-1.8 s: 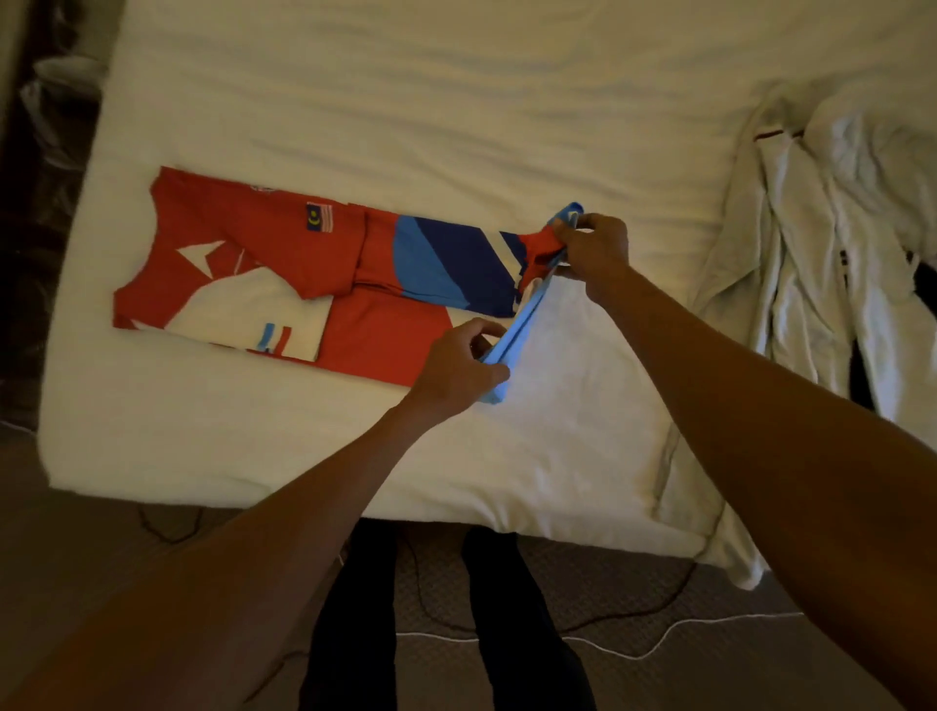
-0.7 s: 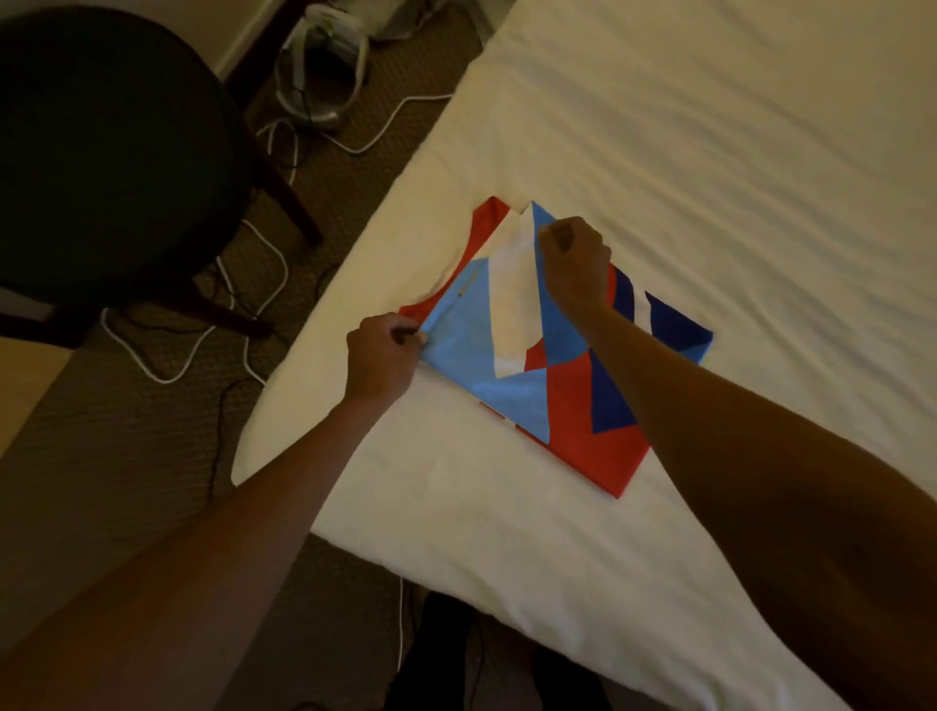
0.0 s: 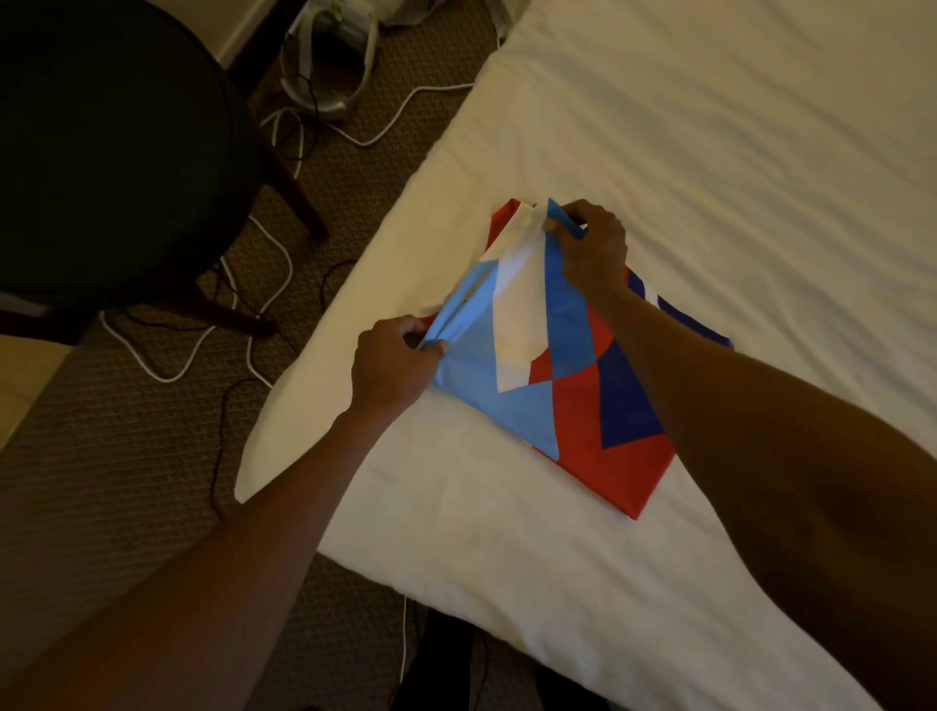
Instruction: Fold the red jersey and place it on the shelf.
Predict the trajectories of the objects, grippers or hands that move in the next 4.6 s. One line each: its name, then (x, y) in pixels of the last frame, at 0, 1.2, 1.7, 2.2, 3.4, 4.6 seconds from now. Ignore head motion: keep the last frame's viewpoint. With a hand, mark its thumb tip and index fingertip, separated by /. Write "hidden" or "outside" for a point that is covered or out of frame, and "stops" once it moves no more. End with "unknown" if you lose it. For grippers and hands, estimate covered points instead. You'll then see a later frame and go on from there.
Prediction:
red jersey with blue and white panels: (564, 364) (572, 263) (838, 540) (776, 532) (830, 551) hidden
left hand: (445, 344)/(438, 341) (493, 271)/(481, 251) (935, 700)/outside (904, 666)/(872, 646) outside/(929, 497) unknown
right hand: (554, 220)/(554, 223) (667, 41)/(648, 119) (936, 398)/(890, 405) (919, 520)/(915, 503) (902, 653)/(883, 651) unknown

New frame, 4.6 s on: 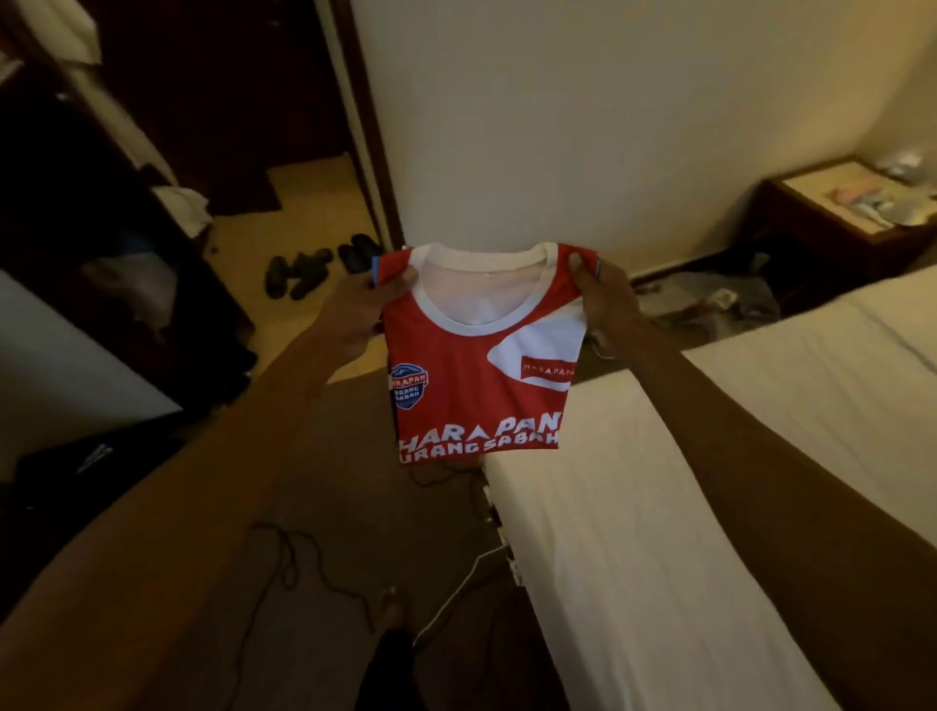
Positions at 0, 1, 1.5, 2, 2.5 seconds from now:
red jersey with blue and white panels: (480, 352) (127, 83) outside outside outside
left hand: (416, 277)/(416, 277) outside/(30, 12) outside outside outside
right hand: (567, 256)/(554, 271) outside outside outside outside

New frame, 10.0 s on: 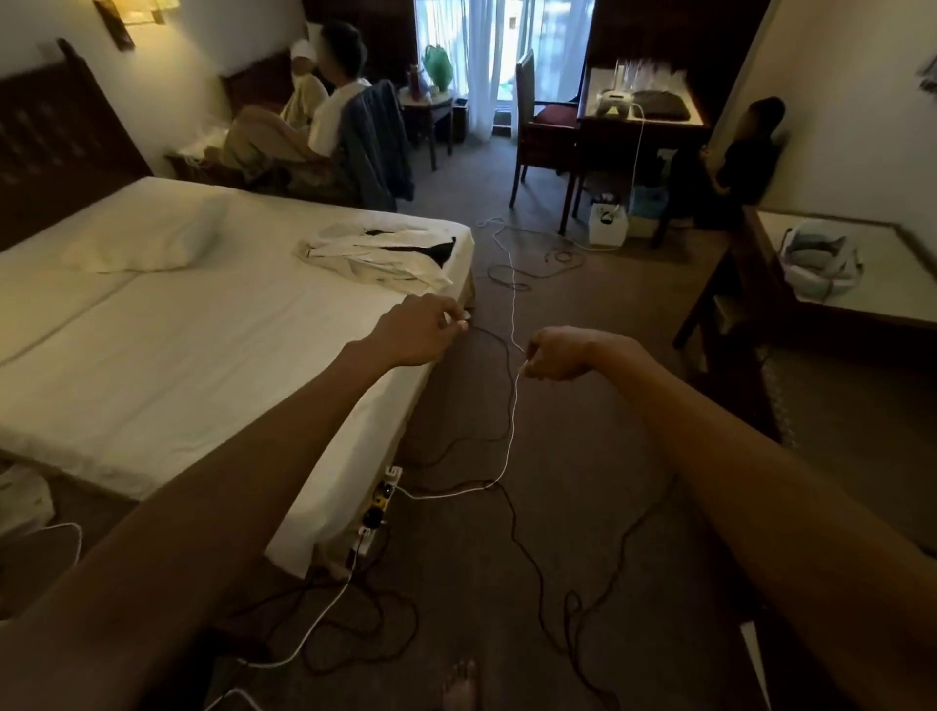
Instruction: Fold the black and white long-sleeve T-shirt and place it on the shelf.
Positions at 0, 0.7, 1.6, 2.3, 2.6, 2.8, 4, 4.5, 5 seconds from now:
black and white long-sleeve T-shirt: (388, 252) (388, 252) (388, 252) (388, 252) (388, 252) (380, 260) (337, 148) (276, 99) (265, 118)
left hand: (465, 322)/(461, 323) (474, 175)/(471, 174) (389, 123)/(388, 127) (328, 192)/(331, 195) (317, 223)/(312, 230) (310, 236)/(304, 242) (273, 107)/(270, 122) (215, 61)/(208, 78) (164, 67)/(170, 82)
right hand: (520, 370)/(532, 368) (525, 180)/(526, 183) (425, 122)/(427, 124) (357, 187)/(362, 191) (334, 211)/(331, 211) (314, 224)/(306, 224) (284, 82)/(289, 93) (219, 38)/(221, 46) (187, 52)/(193, 64)

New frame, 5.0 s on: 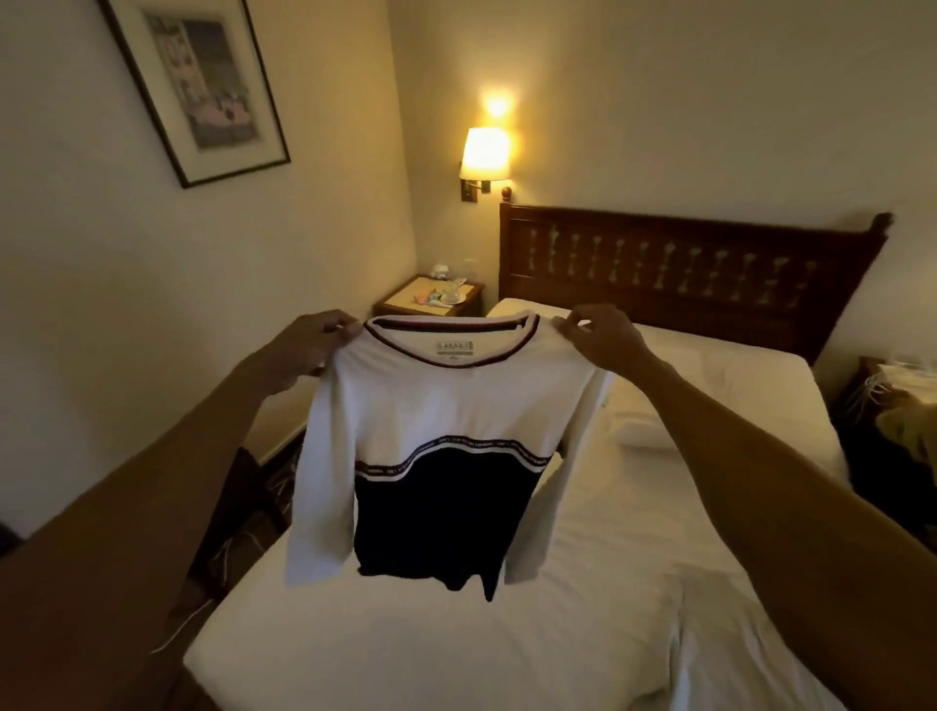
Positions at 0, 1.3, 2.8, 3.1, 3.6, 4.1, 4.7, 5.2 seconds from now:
black and white long-sleeve T-shirt: (444, 462) (276, 433) (386, 605) (404, 635) (434, 644) (445, 647) (439, 645) (427, 647)
left hand: (363, 324)/(362, 339) (130, 350)/(138, 360) (446, 698)/(441, 709) outside outside outside outside outside
right hand: (553, 319)/(563, 333) (319, 299)/(336, 308) (522, 585)/(520, 588) (559, 608)/(558, 609) (576, 645)/(584, 631) (598, 658)/(590, 640) outside outside

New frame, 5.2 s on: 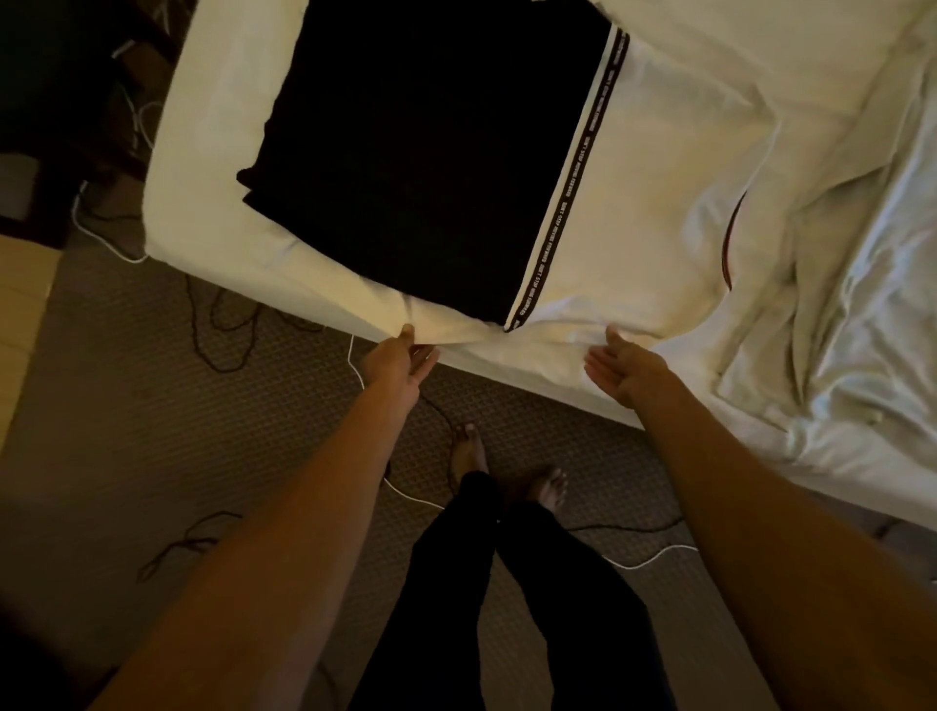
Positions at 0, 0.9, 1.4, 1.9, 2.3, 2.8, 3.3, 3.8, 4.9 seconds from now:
black and white long-sleeve T-shirt: (505, 176) (497, 205) (508, 194) (515, 176) (500, 164) (479, 154) (485, 168) (494, 183) (513, 119)
left hand: (418, 332)/(418, 334) (514, 376)/(491, 358) (494, 364)/(483, 362) (392, 257)/(398, 267) (277, 214)/(283, 215) (238, 227)/(236, 243) (313, 245)/(310, 269) (343, 246)/(353, 255) (316, 123)/(315, 119)
right hand: (598, 331)/(596, 351) (601, 381)/(602, 394) (621, 395)/(634, 396) (520, 317)/(523, 319) (415, 215)/(416, 209) (412, 262)/(422, 250) (629, 367)/(663, 397) (636, 369)/(615, 391) (695, 230)/(713, 245)

